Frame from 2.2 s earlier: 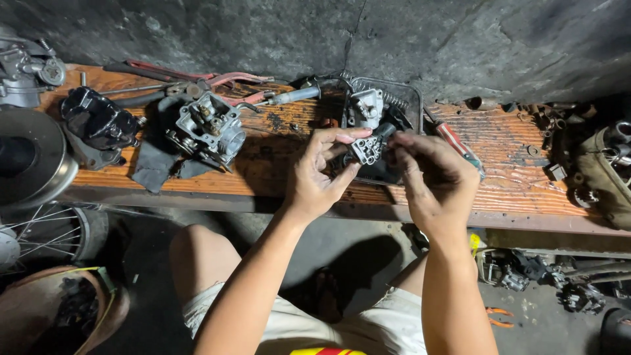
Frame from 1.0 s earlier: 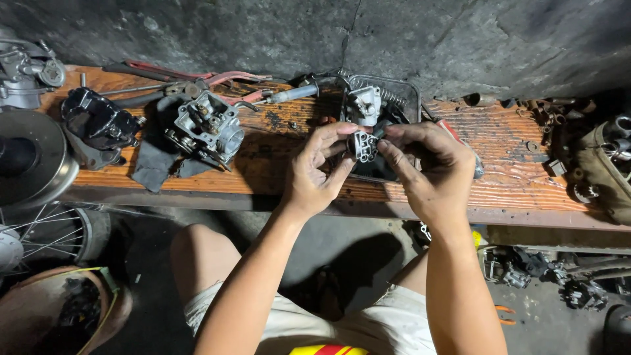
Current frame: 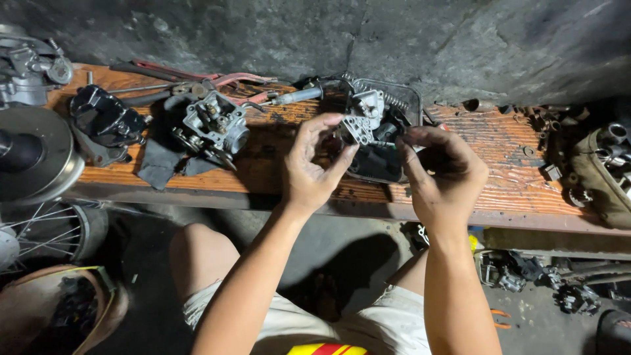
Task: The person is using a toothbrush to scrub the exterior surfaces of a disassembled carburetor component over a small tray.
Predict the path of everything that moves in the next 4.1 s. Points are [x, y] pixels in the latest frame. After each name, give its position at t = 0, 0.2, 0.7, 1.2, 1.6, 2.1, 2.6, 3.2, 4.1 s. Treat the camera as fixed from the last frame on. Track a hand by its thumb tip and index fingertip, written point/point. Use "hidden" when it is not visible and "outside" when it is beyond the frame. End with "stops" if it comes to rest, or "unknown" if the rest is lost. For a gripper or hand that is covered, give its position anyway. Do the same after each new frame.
gray metal carburetor cover with round bore: [355, 130] [323, 108] [226, 109] [233, 114] [259, 114] [240, 119] [338, 140] [356, 136] [361, 143]
green and white toothbrush: [467, 157] [467, 157] [467, 157] [467, 157] [467, 157] [467, 157] [413, 151] [429, 156] [434, 157]
left hand: [353, 145]/[336, 118] [326, 127]/[297, 96] [241, 127]/[201, 103] [247, 133]/[212, 107] [273, 131]/[237, 107] [254, 134]/[215, 110] [342, 154]/[331, 124] [361, 147]/[356, 119] [363, 158]/[354, 137]
right hand: [401, 141]/[412, 134] [373, 146]/[384, 134] [283, 176]/[296, 172] [286, 185]/[277, 167] [348, 165]/[355, 153] [509, 155]/[524, 146] [444, 148]/[436, 143] [469, 153]/[452, 151] [475, 157]/[456, 158]

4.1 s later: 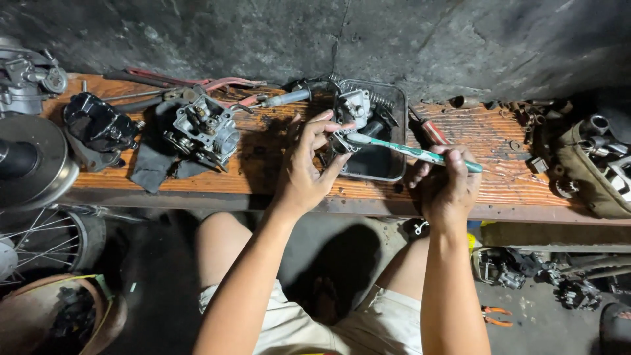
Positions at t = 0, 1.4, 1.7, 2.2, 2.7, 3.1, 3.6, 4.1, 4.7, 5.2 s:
gray metal carburetor cover with round bore: [344, 141] [345, 143] [343, 145] [344, 145] [346, 144] [349, 142] [352, 144] [353, 146] [355, 150] [354, 143]
green and white toothbrush: [414, 152] [424, 145] [424, 142] [428, 150] [427, 144] [410, 143] [409, 140] [407, 148] [402, 150] [409, 145]
left hand: [348, 156]/[337, 135] [352, 152]/[341, 123] [353, 151]/[337, 130] [354, 152]/[337, 134] [354, 154]/[345, 125] [350, 153]/[343, 121] [350, 154]/[343, 127] [349, 155]/[345, 127] [349, 157]/[348, 129] [354, 158]/[347, 132]
right hand: [455, 151]/[438, 153] [461, 149]/[446, 154] [459, 147]/[446, 155] [467, 155]/[453, 160] [468, 155]/[451, 156] [454, 154]/[438, 155] [454, 155]/[438, 153] [451, 156]/[435, 157] [444, 156]/[430, 159] [452, 151]/[438, 154]

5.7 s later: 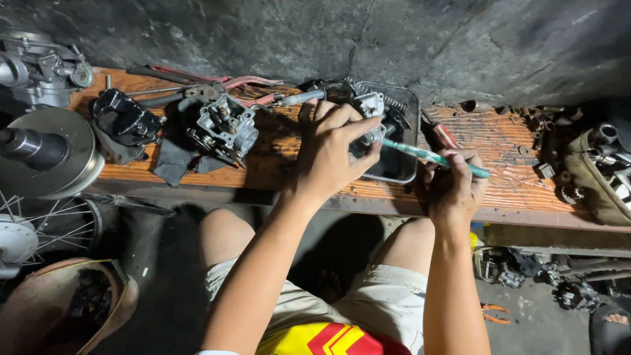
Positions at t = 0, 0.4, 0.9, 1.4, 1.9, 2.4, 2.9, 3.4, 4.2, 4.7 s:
gray metal carburetor cover with round bore: [371, 136] [374, 127] [315, 128] [289, 136] [285, 138] [280, 141] stops
green and white toothbrush: [424, 155] [426, 154] [424, 150] [425, 152] [425, 151] [433, 156] [434, 162] [435, 160] [416, 162] [438, 158]
left hand: [379, 144]/[379, 124] [375, 141]/[380, 120] [313, 135]/[319, 124] [290, 139]/[287, 140] [275, 145]/[286, 151] [359, 163]/[351, 143] [354, 160]/[352, 141] [360, 165]/[358, 153] [368, 145]/[386, 128] [380, 145]/[386, 118]
right hand: [458, 155]/[444, 157] [456, 153]/[443, 155] [456, 150]/[448, 157] [456, 151]/[449, 159] [459, 151]/[448, 158] [482, 156]/[455, 156] [479, 154]/[450, 158] [482, 156]/[457, 161] [451, 153]/[432, 159] [491, 159]/[465, 159]

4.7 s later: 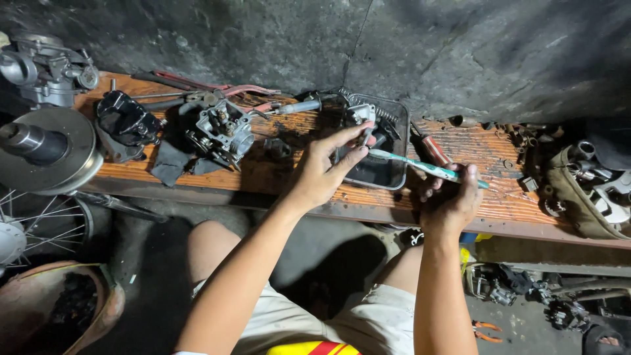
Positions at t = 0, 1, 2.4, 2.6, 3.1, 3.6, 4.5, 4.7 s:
green and white toothbrush: [426, 168] [409, 164] [418, 161] [418, 162] [418, 161] [413, 171] [403, 165] [406, 166]
small silver carburetor cap: [363, 141] [353, 148] [355, 144] [354, 141] [350, 140] [356, 145] [354, 150] [353, 151]
left hand: [369, 151]/[376, 126] [358, 162]/[341, 149] [355, 157]/[348, 137] [355, 155]/[351, 135] [352, 154]/[349, 132] [359, 158]/[357, 136] [358, 163]/[353, 136] [360, 164]/[357, 137]
right hand: [475, 169]/[451, 169] [450, 169]/[433, 171] [460, 166]/[445, 169] [463, 166]/[450, 170] [458, 165]/[447, 171] [446, 160]/[431, 172] [441, 166]/[424, 169] [446, 166]/[429, 168]

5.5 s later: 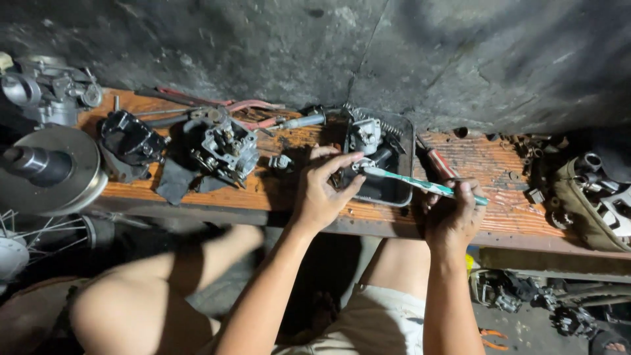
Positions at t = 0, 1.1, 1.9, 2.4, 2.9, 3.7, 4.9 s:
green and white toothbrush: [424, 184] [418, 179] [429, 183] [422, 186] [415, 189] [420, 175] [435, 159]
left hand: [363, 181]/[362, 158] [366, 177]/[359, 161] [365, 174]/[363, 156] [359, 170]/[356, 159] [366, 174]/[354, 156] [364, 166]/[359, 150] [373, 167]/[369, 152]
right hand: [468, 181]/[457, 189] [461, 186]/[445, 185] [472, 180]/[464, 186] [463, 177]/[448, 186] [450, 177]/[437, 187] [456, 177]/[446, 181] [461, 134]/[453, 148]

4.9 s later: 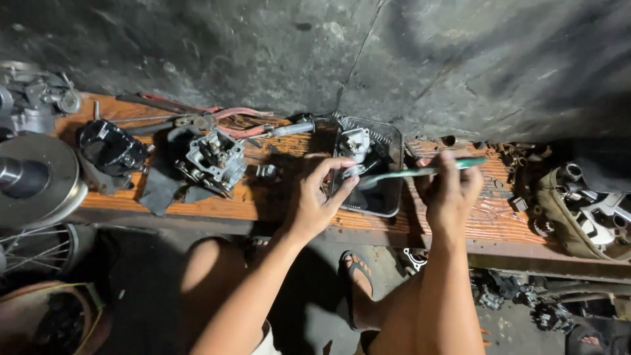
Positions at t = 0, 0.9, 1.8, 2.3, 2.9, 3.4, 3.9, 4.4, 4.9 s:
green and white toothbrush: [422, 172] [424, 177] [413, 179] [417, 178] [425, 192] [429, 187] [426, 185] [419, 186] [412, 186]
left hand: [360, 180]/[356, 165] [363, 175]/[359, 149] [360, 182]/[353, 157] [359, 182]/[352, 157] [358, 186]/[349, 170] [358, 183]/[353, 168] [363, 187]/[354, 163] [359, 185]/[349, 159] [364, 185]/[347, 150]
right hand: [447, 148]/[439, 160] [460, 177]/[451, 178] [448, 179]/[430, 178] [454, 181]/[438, 178] [449, 180]/[438, 189] [465, 182]/[453, 185] [462, 185]/[452, 186] [450, 191]/[441, 191] [437, 192]/[428, 193]

